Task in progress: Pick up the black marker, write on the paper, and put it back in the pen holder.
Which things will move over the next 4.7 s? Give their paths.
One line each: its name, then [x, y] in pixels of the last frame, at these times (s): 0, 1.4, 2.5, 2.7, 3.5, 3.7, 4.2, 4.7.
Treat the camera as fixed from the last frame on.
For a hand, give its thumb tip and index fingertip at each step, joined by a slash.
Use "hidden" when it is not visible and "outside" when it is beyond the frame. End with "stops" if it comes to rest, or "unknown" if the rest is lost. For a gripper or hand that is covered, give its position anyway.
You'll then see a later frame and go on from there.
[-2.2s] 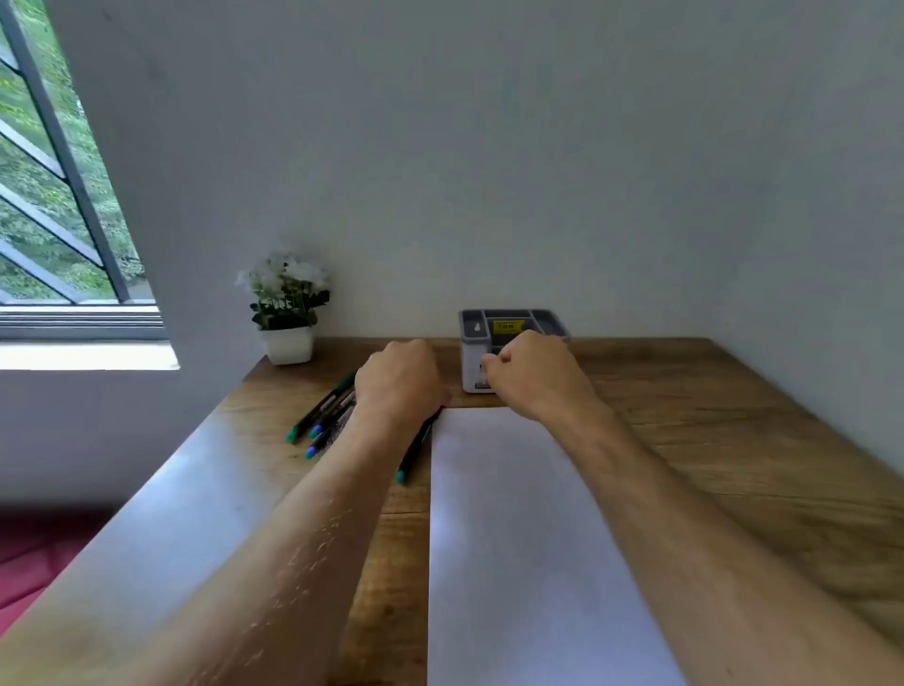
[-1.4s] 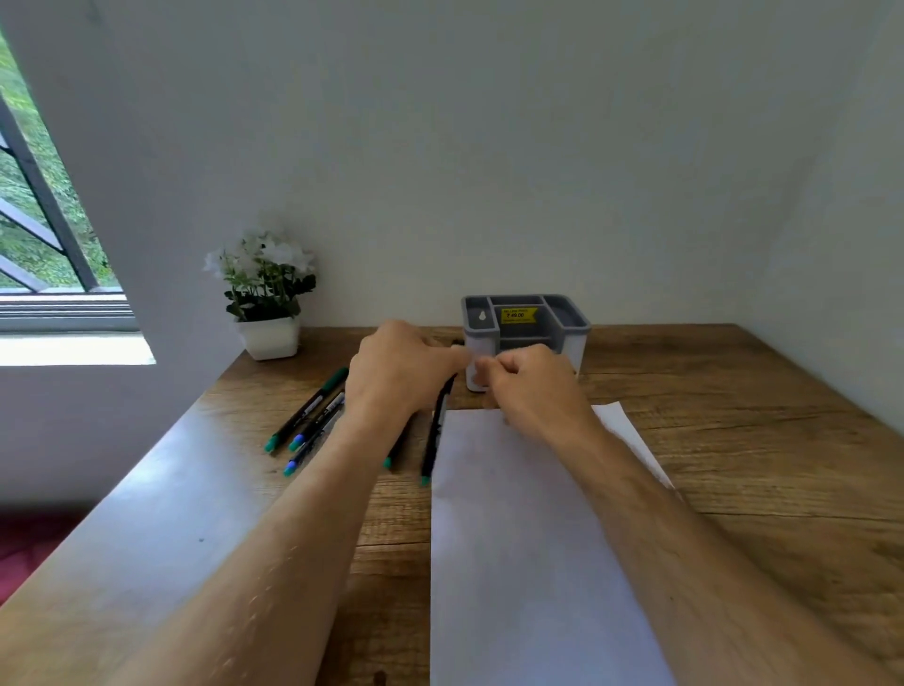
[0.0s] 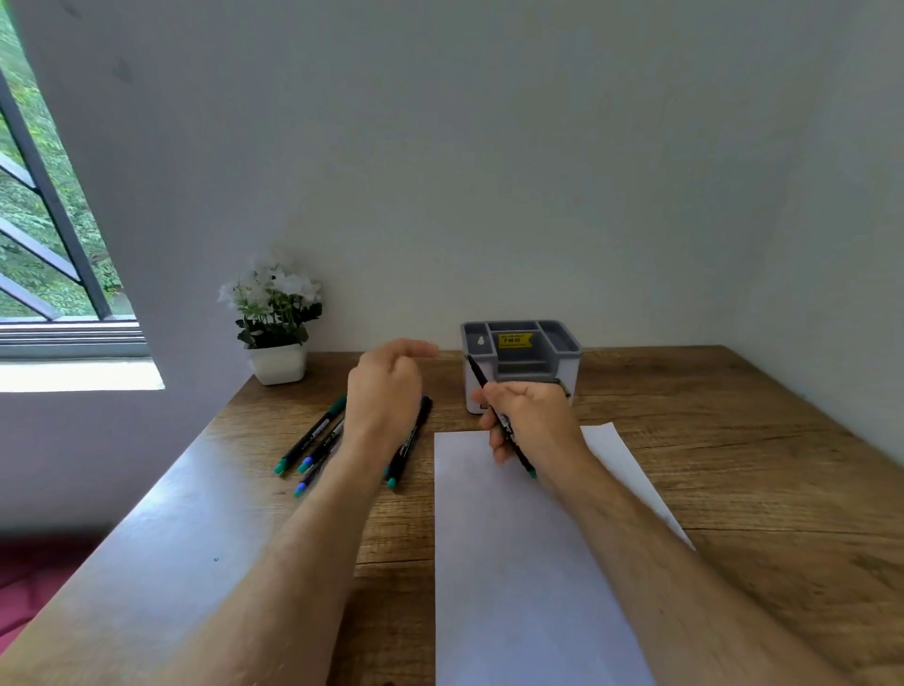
black marker: [501, 417] [476, 397] [477, 399] [475, 400] [494, 392] [537, 374] [542, 371] [524, 374]
left hand: [403, 365]/[438, 352] [438, 423]/[437, 420] [440, 425]/[440, 418] [438, 424]/[438, 418] [440, 429]/[438, 420] [446, 382]/[454, 376] [432, 356]/[435, 329] [439, 355]/[443, 339]
right hand: [487, 388]/[474, 392] [444, 414]/[457, 424] [444, 412]/[460, 423] [443, 413]/[458, 425] [465, 396]/[476, 408] [501, 370]/[505, 382] [511, 358]/[509, 356] [505, 358]/[495, 365]

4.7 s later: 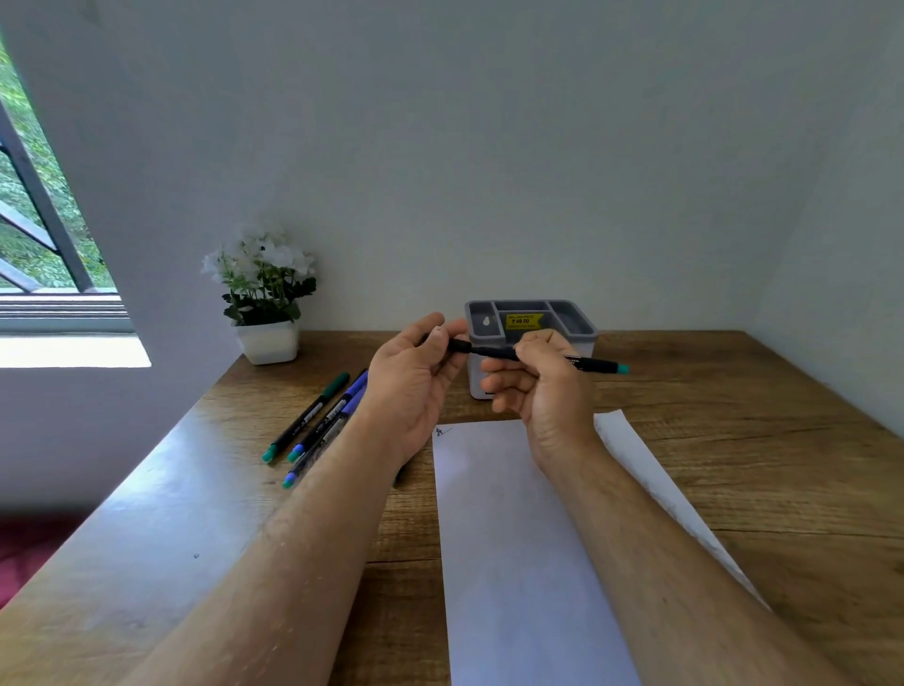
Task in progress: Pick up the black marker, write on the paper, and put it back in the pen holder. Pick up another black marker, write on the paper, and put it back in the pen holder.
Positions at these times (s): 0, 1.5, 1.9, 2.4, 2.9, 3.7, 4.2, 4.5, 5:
black marker: [537, 356] [473, 358] [466, 293] [484, 272] [484, 300] stops
black marker: [400, 451] [400, 451] [400, 451] hidden hidden hidden [450, 409] [489, 376] [484, 355]
left hand: [443, 335]/[447, 318] [439, 328]/[424, 308] [463, 269]/[430, 211] [494, 274]/[485, 230] [487, 291]/[459, 244] [412, 395]/[419, 401] [457, 363]/[450, 360] [478, 341]/[472, 327] [459, 293]/[464, 311]
right hand: [516, 340]/[505, 347] [476, 362]/[479, 368] [511, 326]/[508, 357] [520, 322]/[512, 365] [522, 319]/[513, 368] [529, 311]/[511, 376] [510, 322]/[491, 360] [479, 333]/[467, 332] [480, 332]/[474, 327]

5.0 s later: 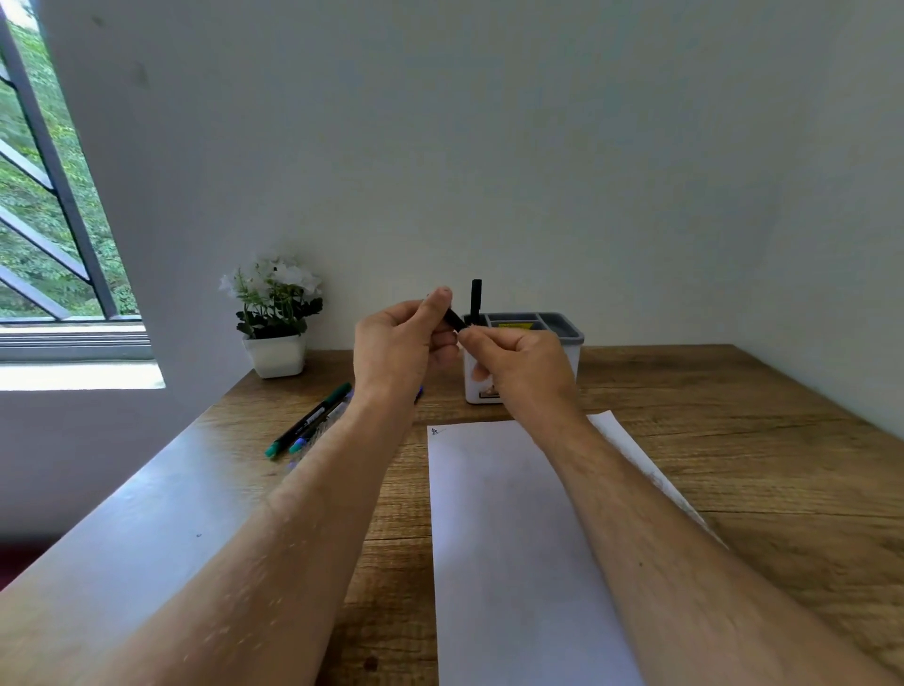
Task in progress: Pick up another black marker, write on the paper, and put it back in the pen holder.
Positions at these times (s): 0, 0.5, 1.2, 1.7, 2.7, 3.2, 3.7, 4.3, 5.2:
black marker: [463, 330] [467, 330] [503, 338] [524, 355] [492, 380] [496, 380] [491, 383] [536, 352] [527, 343]
left hand: [447, 294]/[453, 311] [453, 304]/[454, 312] [420, 308]/[429, 296] [430, 296]/[439, 342] [431, 407]/[417, 400] [435, 409]/[419, 398] [432, 408]/[416, 398] [436, 362]/[452, 347] [441, 341]/[460, 332]
right hand: [468, 330]/[464, 329] [467, 325]/[480, 347] [493, 324]/[483, 319] [475, 357]/[467, 361] [454, 395]/[466, 411] [456, 397]/[466, 411] [453, 400]/[468, 412] [492, 350]/[494, 355] [484, 336]/[484, 336]

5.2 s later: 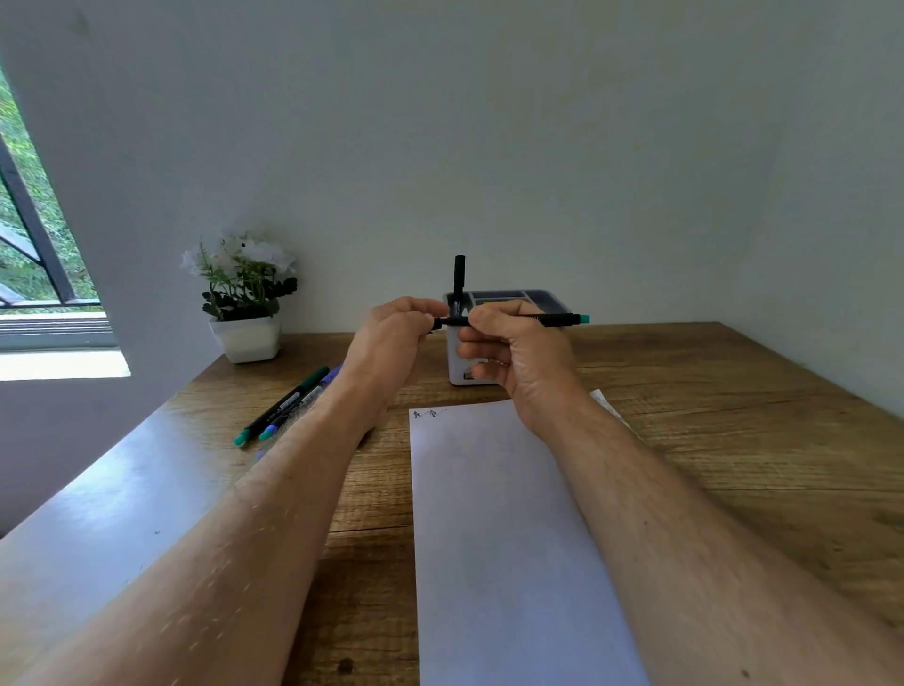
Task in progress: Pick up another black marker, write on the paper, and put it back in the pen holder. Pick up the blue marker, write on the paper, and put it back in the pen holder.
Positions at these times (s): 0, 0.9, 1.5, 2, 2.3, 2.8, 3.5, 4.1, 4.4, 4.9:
black marker: [513, 320] [452, 330] [456, 336] [445, 329] [425, 264] [455, 267] [453, 283] stops
blue marker: [388, 394] [388, 394] [388, 394] [388, 394] [388, 394] [388, 394] [388, 394] [388, 394] [398, 388] [409, 357]
left hand: [422, 320]/[443, 309] [388, 299]/[386, 292] [399, 304]/[395, 287] [432, 312]/[401, 255] [418, 261]/[373, 199] [459, 273]/[448, 215] [449, 293]/[425, 251] [386, 375]/[372, 364] [391, 379]/[375, 368] [411, 349]/[389, 366]
right hand: [468, 312]/[467, 312] [455, 336]/[461, 335] [464, 332]/[454, 353] [461, 321]/[446, 358] [492, 313]/[472, 351] [476, 314]/[468, 361] [474, 314]/[472, 358] [474, 308]/[468, 360] [469, 310]/[468, 364] [467, 312]/[469, 366]

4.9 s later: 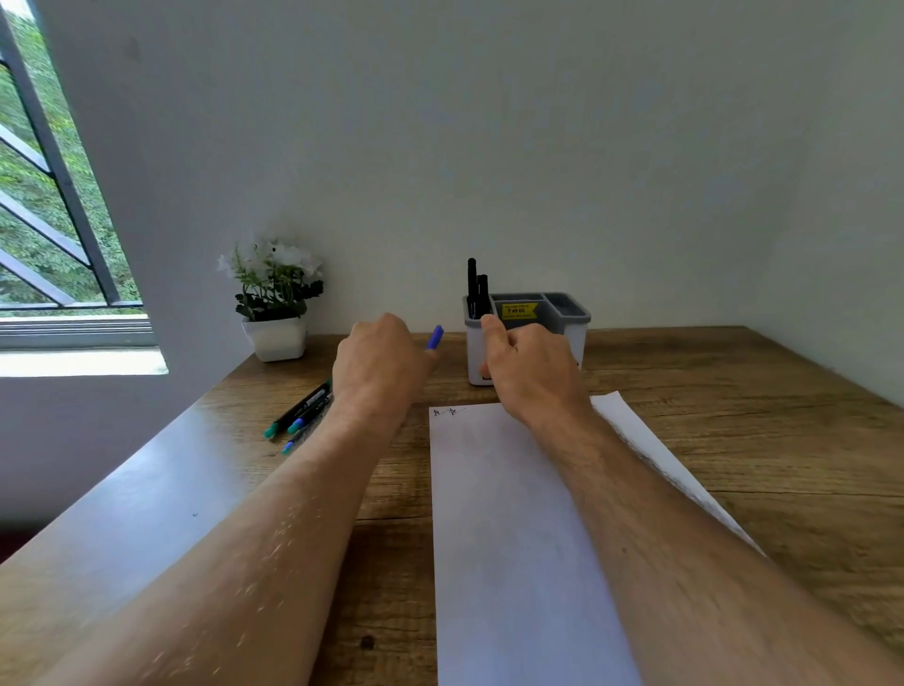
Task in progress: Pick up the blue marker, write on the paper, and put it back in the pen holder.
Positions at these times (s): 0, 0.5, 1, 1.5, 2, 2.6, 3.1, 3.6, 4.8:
blue marker: [429, 349] [478, 325] [491, 309] [494, 310] [505, 315] [511, 339] [492, 334] [494, 353] [496, 361]
left hand: [431, 350]/[410, 365] [479, 291]/[473, 302] [457, 273]/[458, 281] [461, 278]/[464, 290] [430, 273]/[439, 275] [413, 316]/[441, 288] [440, 340]/[457, 357] [450, 401]/[463, 402] [462, 415]/[468, 395]
right hand: [486, 314]/[487, 366] [467, 327]/[468, 292] [470, 301]/[468, 296] [472, 300]/[476, 310] [476, 309]/[481, 329] [505, 306]/[494, 284] [495, 335]/[481, 323] [480, 359]/[478, 374] [477, 369]/[482, 384]

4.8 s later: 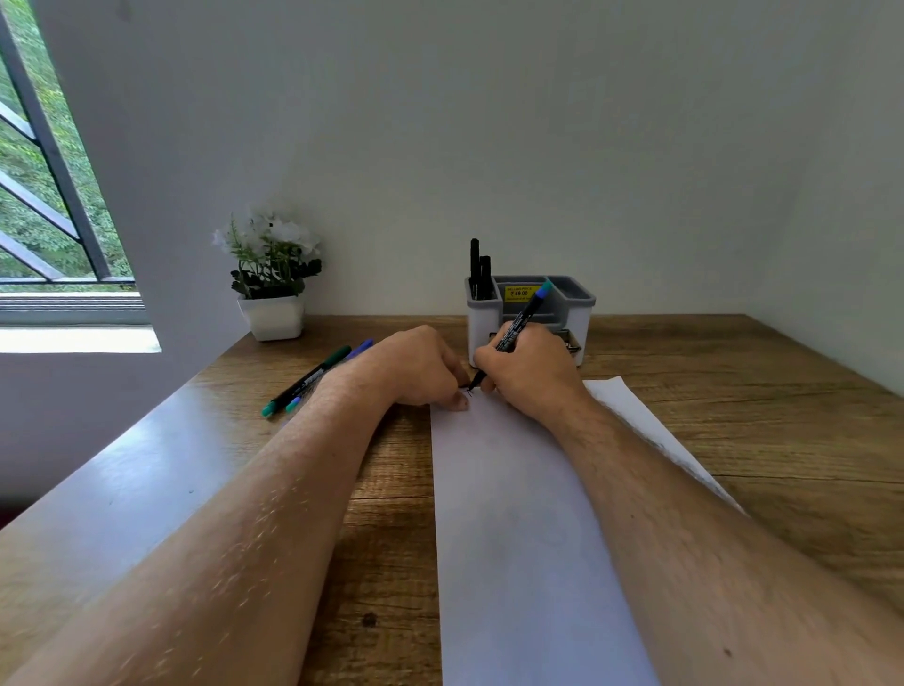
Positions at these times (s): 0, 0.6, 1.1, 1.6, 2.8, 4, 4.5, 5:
blue marker: [510, 335] [524, 333] [538, 309] [536, 304] [476, 307] [449, 292] [472, 227] [486, 274]
left hand: [464, 398]/[469, 377] [458, 397]/[469, 379] [426, 326]/[459, 313] [424, 295]/[424, 289] [417, 274]/[404, 290] [430, 263]/[395, 242] [471, 216]/[460, 188] [478, 268]/[470, 232]
right hand: [479, 351]/[485, 367] [489, 349]/[499, 363] [505, 314]/[504, 320] [526, 286]/[502, 292] [470, 311]/[472, 292] [478, 293]/[476, 318] [490, 293]/[493, 344] [476, 308]/[484, 343]

